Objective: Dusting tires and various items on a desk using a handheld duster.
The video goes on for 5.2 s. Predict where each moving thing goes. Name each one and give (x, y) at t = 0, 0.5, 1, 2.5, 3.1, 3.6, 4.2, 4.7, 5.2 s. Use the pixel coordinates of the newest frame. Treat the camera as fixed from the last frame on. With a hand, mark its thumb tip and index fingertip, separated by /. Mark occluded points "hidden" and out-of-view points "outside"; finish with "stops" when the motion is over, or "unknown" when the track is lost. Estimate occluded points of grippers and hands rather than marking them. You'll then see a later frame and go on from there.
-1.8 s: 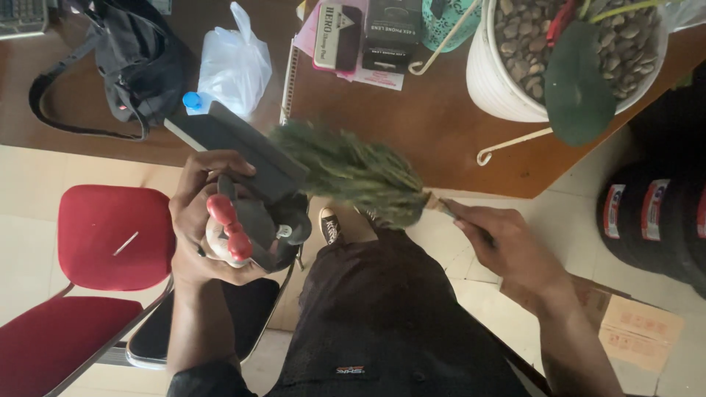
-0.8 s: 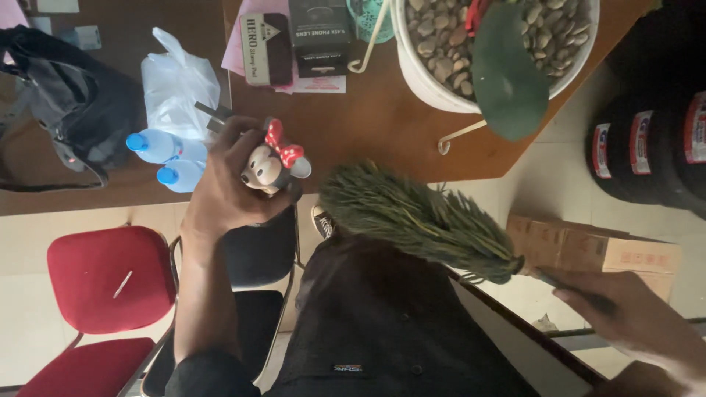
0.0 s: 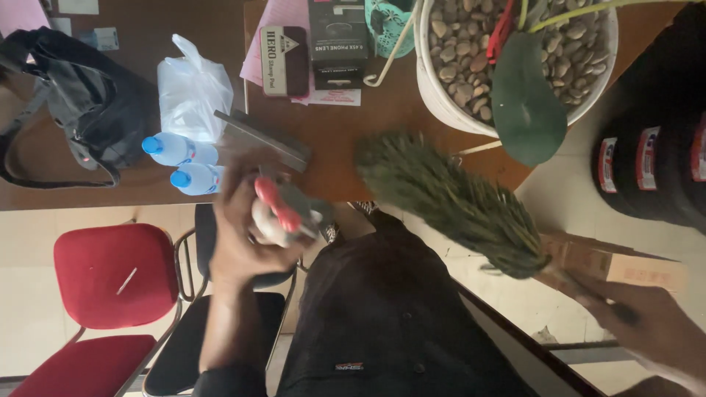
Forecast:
green feather duster: (458, 204) (502, 246) hidden (408, 134) (419, 185) (409, 187) (518, 280) (573, 228) (575, 150)
Minnie Mouse figurine: (285, 213) (375, 151) (380, 152) (244, 259) (177, 248) (211, 224) (317, 211) (369, 140) (369, 134)
left hand: (314, 230)/(291, 177) (394, 149)/(363, 126) (397, 161)/(365, 129) (187, 239)/(246, 216) (110, 240)/(149, 187) (152, 210)/(182, 156) (260, 208)/(319, 164) (377, 152)/(351, 117) (376, 143)/(345, 110)
right hand: (584, 304)/(578, 281) (645, 349)/(628, 323) unknown

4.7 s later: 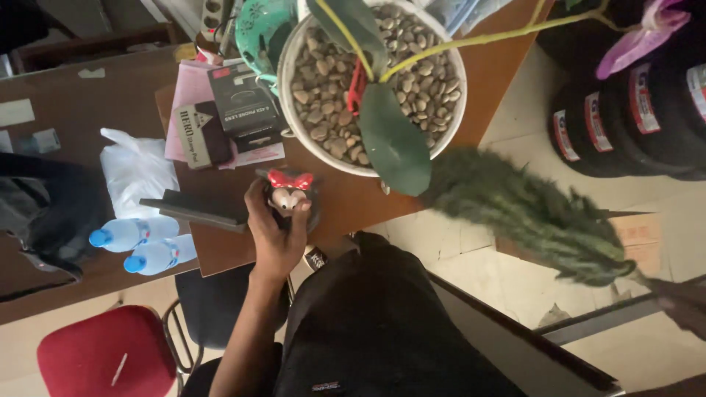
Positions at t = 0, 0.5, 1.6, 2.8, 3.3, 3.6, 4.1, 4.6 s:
green feather duster: (527, 215) (496, 150) (490, 147) (563, 106) (511, 124) (467, 139) (355, 176) (272, 165)
Minnie Mouse figurine: (290, 196) (285, 193) (284, 191) (282, 188) (274, 192) (270, 200) stops
black KASIR desk sign: (199, 211) (199, 211) (199, 211) (199, 211) (199, 211) (199, 211) (197, 209) (231, 207)
left hand: (303, 203)/(269, 178) (297, 197)/(258, 176) (308, 198)/(258, 175) (298, 216)/(237, 197) (307, 242)/(254, 215) (283, 284)/(254, 273) (223, 258)/(87, 261) (252, 256)/(132, 246)
right hand: (651, 298)/(641, 290) (553, 225)/(550, 211) (545, 162)/(546, 155) (551, 193)/(547, 205) unknown

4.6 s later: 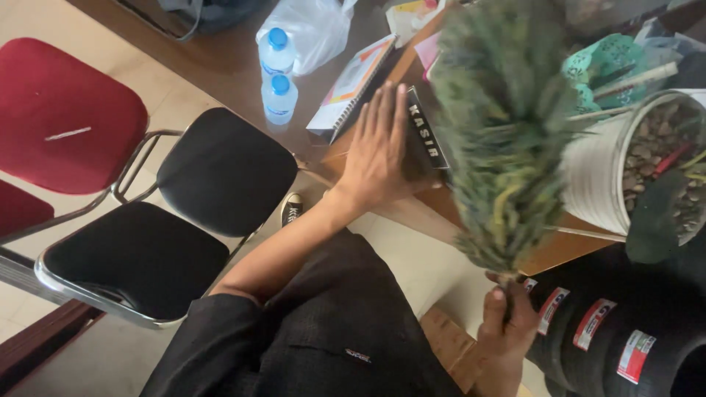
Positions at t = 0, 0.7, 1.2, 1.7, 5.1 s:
green feather duster: (502, 138) (363, 213) (363, 203) (372, 206) outside
left hand: (433, 181)/(397, 85) (338, 190)/(340, 175) (323, 183)/(323, 171) (322, 163)/(321, 145) (413, 260)/(415, 248)
right hand: (499, 288)/(495, 284) (449, 280)/(449, 267) (443, 270)/(445, 256) (453, 279)/(456, 262) (564, 396)/(555, 371)

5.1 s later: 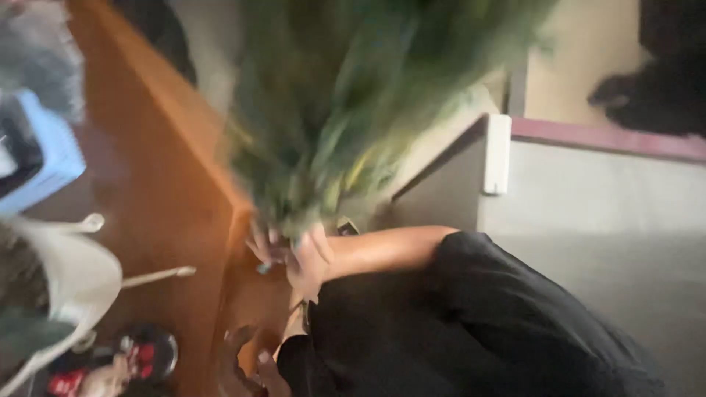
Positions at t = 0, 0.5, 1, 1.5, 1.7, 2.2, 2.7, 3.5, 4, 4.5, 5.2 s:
green feather duster: (342, 94) (177, 37) (151, 129) (197, 116) (202, 113) (127, 27) outside outside outside outside (26, 142)
blue plastic basket with a wrapped package: (31, 152) (31, 152) (31, 152) (31, 152) (31, 152) outside (31, 177) (72, 159) (128, 112) (126, 110) (122, 106)
left hand: (258, 370)/(251, 360) (239, 213)/(214, 200) (222, 197)/(191, 192) (242, 197)/(231, 195) (169, 153)/(141, 146) (84, 167)/(58, 161) (120, 145)/(90, 142) (133, 132)/(117, 150) (220, 66)/(213, 95) unknown
right hand: (294, 242)/(278, 249) (259, 119)/(259, 134) (244, 102)/(251, 94) (228, 37)/(229, 30) (209, 27)/(213, 18) outside outside outside (11, 30)/outside outside outside

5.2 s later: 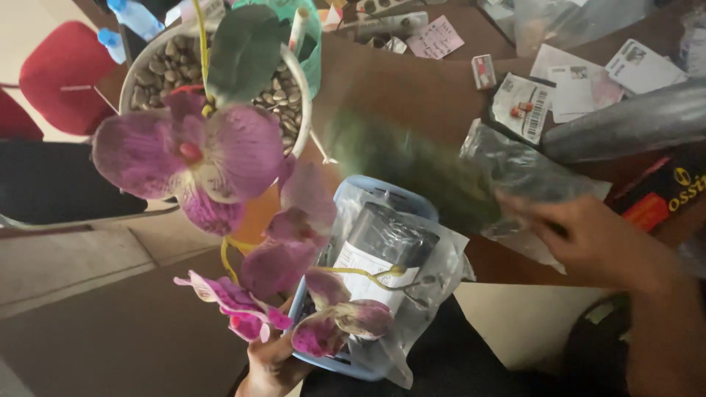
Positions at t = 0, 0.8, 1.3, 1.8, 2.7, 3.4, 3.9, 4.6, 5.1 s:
green feather duster: (417, 171) (392, 115) (395, 126) (419, 181) (413, 291) (428, 279) (401, 263) (451, 319) (502, 351)
blue plastic basket with a wrapped package: (373, 276) (396, 271) (383, 274) (387, 281) (458, 169) (447, 124) (456, 131) stops
clear plastic bag of dark parts: (524, 187) (524, 187) (524, 187) (524, 187) (524, 187) (524, 187) (524, 187) (524, 187) (538, 197)
left hand: (334, 349)/(325, 321) (321, 346)/(318, 322) (297, 348)/(293, 333) (312, 363)/(313, 337) (364, 241)/(354, 236) (380, 199)/(363, 184) (319, 238)/(319, 215) (446, 302)/(458, 275) (510, 238)/(550, 215)
right hand: (524, 217)/(500, 180) (489, 175)/(468, 149) (512, 192)/(492, 164) (538, 245)/(509, 218) (509, 305)/(484, 283) (537, 329)/(512, 304) (507, 330)/(488, 303) (541, 370)/(524, 345) outside

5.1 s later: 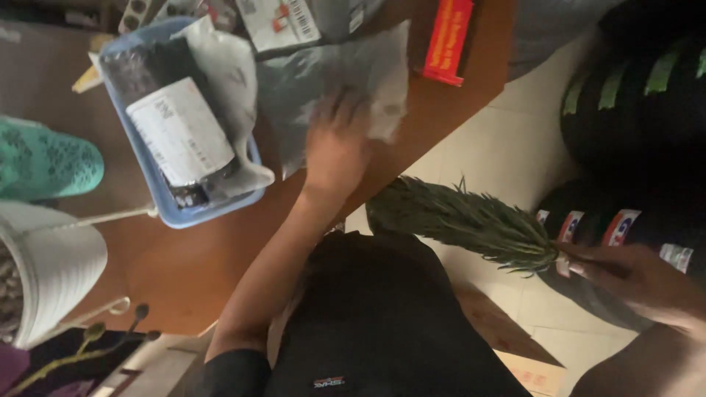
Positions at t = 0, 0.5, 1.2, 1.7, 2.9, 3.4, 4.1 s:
green feather duster: (463, 223) (468, 212) (409, 188) (391, 128) (461, 191) (537, 190) (590, 136)
clear plastic bag of dark parts: (334, 94) (332, 69) (325, 133) (302, 116) (357, 107) (367, 125) (320, 127)
left hand: (360, 142)/(365, 98) (319, 98)/(294, 79) (268, 167)/(176, 182) (245, 148)/(164, 157) (338, 134)/(340, 107) (404, 183)/(395, 131) (457, 111)/(435, 62)
right hand: (573, 268)/(562, 254) (593, 266)/(570, 244) (491, 214)/(472, 193) (462, 163)/(446, 141) (564, 249)/(551, 233) (634, 279)/(622, 263) (662, 248)/(656, 230)

